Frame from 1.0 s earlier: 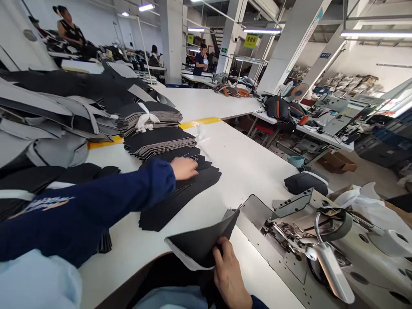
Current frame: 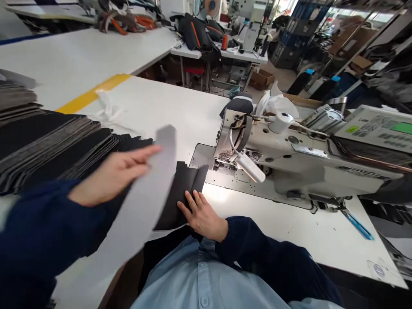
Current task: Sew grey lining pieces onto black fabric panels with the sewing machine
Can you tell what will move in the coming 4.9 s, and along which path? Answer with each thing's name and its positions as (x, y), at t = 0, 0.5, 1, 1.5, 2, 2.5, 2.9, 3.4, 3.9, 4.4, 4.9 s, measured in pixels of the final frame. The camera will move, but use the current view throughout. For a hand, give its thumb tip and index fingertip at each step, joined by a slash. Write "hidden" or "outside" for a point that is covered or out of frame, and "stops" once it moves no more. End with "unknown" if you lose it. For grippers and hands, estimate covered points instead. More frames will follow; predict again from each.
grey and black fabric panel: (183, 193) (187, 175) (178, 201) (185, 197) (185, 199) (193, 176) (196, 167) (199, 154) (199, 156) (200, 147) (200, 144)
long curved grey lining strip: (142, 206) (183, 215) (186, 211) (193, 205) (195, 204) (202, 200) (206, 188) (209, 177) (211, 170) (211, 164) (211, 153)
left hand: (151, 166)/(155, 151) (198, 182)/(202, 180) (202, 179)/(208, 174) (208, 176)/(214, 172) (202, 178)/(213, 176) (196, 202)/(207, 201) (201, 190)/(208, 189) (207, 174)/(211, 172) (202, 184)/(210, 184) (209, 174)/(212, 172) (210, 174)/(209, 175)
right hand: (187, 215)/(179, 203) (193, 215)/(190, 210) (194, 217)/(189, 210) (199, 209)/(195, 203) (203, 212)/(201, 209) (200, 227)/(197, 227) (202, 215)/(201, 216) (207, 195)/(206, 198) (203, 198)/(202, 200) (206, 190)/(204, 185) (204, 189)/(200, 184)

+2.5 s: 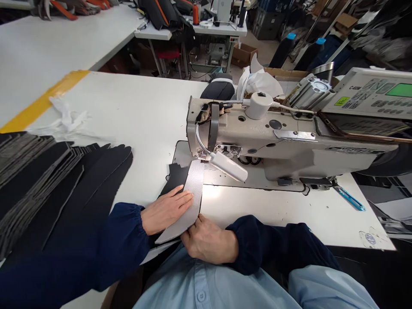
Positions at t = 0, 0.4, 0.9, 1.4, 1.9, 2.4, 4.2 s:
grey and black fabric panel: (175, 180) (178, 169) (179, 154) (179, 156) (179, 146) (179, 142) (178, 152)
long curved grey lining strip: (189, 204) (193, 189) (195, 176) (195, 169) (195, 162) (192, 150) (169, 125)
left hand: (183, 208)/(195, 204) (187, 193)/(195, 190) (192, 174)/(197, 171) (188, 187)/(196, 184) (194, 174)/(198, 170) (195, 174)/(195, 174) (188, 144)/(194, 137)
right hand: (189, 235)/(187, 234) (191, 220)/(191, 221) (195, 197)/(195, 199) (191, 201)/(190, 203) (193, 191)/(190, 186) (190, 191)/(186, 186) (186, 190)/(188, 175)

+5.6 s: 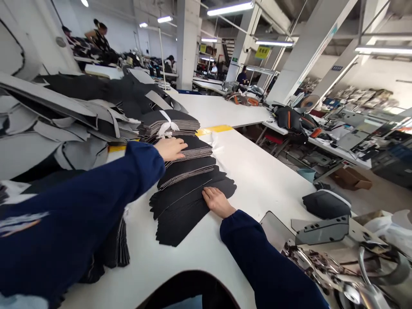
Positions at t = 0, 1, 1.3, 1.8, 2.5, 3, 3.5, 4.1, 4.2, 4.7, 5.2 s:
curved black fabric strip: (193, 213) (232, 263) (236, 272) (229, 267) (224, 277) (227, 279) (243, 287) (246, 294) (245, 294) (260, 282) (273, 267)
wide grey and black fabric panel: (183, 143) (248, 221) (251, 236) (254, 230) (257, 232) (257, 231) (260, 231) (257, 229) (256, 228) (267, 227) (274, 231)
left hand: (184, 154)/(186, 148) (253, 206)/(259, 204) (241, 252)/(257, 245) (263, 251)/(273, 253) (273, 258)/(279, 258) (274, 259)/(277, 254) (260, 247)/(273, 250) (269, 253)/(276, 245) (271, 252)/(276, 244) (265, 231)/(272, 240) (261, 240)/(266, 246)
right hand: (205, 194)/(200, 192) (234, 268)/(234, 245) (238, 275)/(239, 253) (234, 266)/(240, 245) (235, 264)/(239, 251) (243, 262)/(241, 247) (251, 280)/(251, 261) (257, 288)/(257, 269) (256, 289)/(258, 270) (261, 290)/(261, 269) (264, 291)/(263, 269)

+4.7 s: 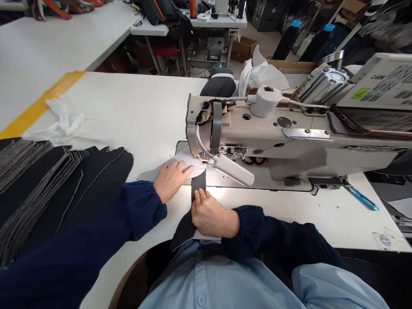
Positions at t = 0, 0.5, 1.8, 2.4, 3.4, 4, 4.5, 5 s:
curved black fabric strip: (193, 210) (198, 190) (202, 192) (202, 172) (198, 163) (191, 171) hidden hidden
wide grey and black fabric panel: (177, 167) (182, 164) (187, 156) (185, 137) (188, 129) (154, 165) (152, 175) (175, 179)
left hand: (175, 173)/(190, 170) (176, 184)/(185, 181) (189, 186)/(198, 192) (197, 170)/(200, 170) (187, 153)/(193, 142) (174, 178)/(178, 175) (160, 198)/(162, 183) (163, 193)/(163, 198)
right hand: (195, 216)/(192, 199) (197, 213)/(193, 198) (192, 211)/(189, 203) (189, 192)/(190, 181) (192, 189)/(188, 180) (194, 189)/(184, 184) (174, 208)/(166, 203) (191, 217)/(178, 210)

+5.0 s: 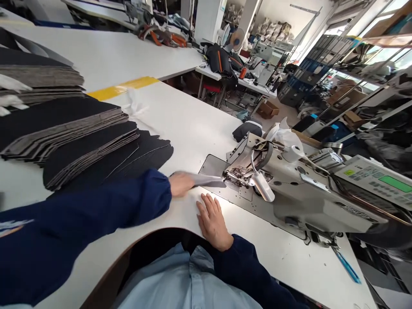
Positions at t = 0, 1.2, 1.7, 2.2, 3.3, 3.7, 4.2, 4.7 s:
wide grey and black fabric panel: (200, 179) (169, 203) (194, 172) (196, 173) (199, 176) (202, 180) (206, 172) (209, 161)
long curved grey lining strip: hidden (89, 150) (177, 209) (186, 212) (197, 208) (205, 205) (210, 195) (213, 188)
left hand: (185, 186)/(185, 190) (95, 144)/(89, 146) (186, 191)/(197, 178) (207, 187)/(212, 183) (211, 187)/(218, 185) (196, 217)/(208, 210) (206, 194)/(212, 196) (214, 184)/(218, 183)
right hand: (202, 215)/(195, 204) (191, 214)/(180, 204) (188, 213)/(184, 206) (192, 218)/(190, 214) (202, 221)/(198, 219) (199, 232)/(195, 229) (205, 216)/(202, 218) (211, 200)/(208, 204)

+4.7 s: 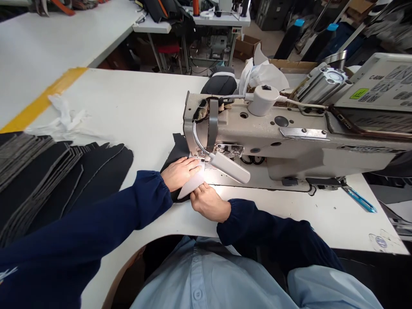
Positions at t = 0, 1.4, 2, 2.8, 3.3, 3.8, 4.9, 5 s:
wide grey and black fabric panel: (178, 151) (173, 142) (167, 143) (166, 140) (168, 146) (166, 163) (151, 181) (153, 182)
long curved grey lining strip: (194, 179) (188, 143) (175, 131) (173, 129) (174, 133) (177, 153) (168, 175) (170, 174)
left hand: (193, 174)/(199, 170) (198, 171)/(197, 172) (198, 165)/(199, 168) (197, 158)/(195, 161) (199, 166)/(198, 161) (179, 188)/(179, 192) (159, 210)/(169, 197) (154, 211)/(171, 200)
right hand: (195, 194)/(195, 197) (189, 193)/(187, 192) (191, 188)/(191, 188) (188, 184)/(189, 173) (199, 177)/(197, 182) (205, 181)/(199, 178) (215, 180)/(209, 180) (236, 170)/(231, 164)

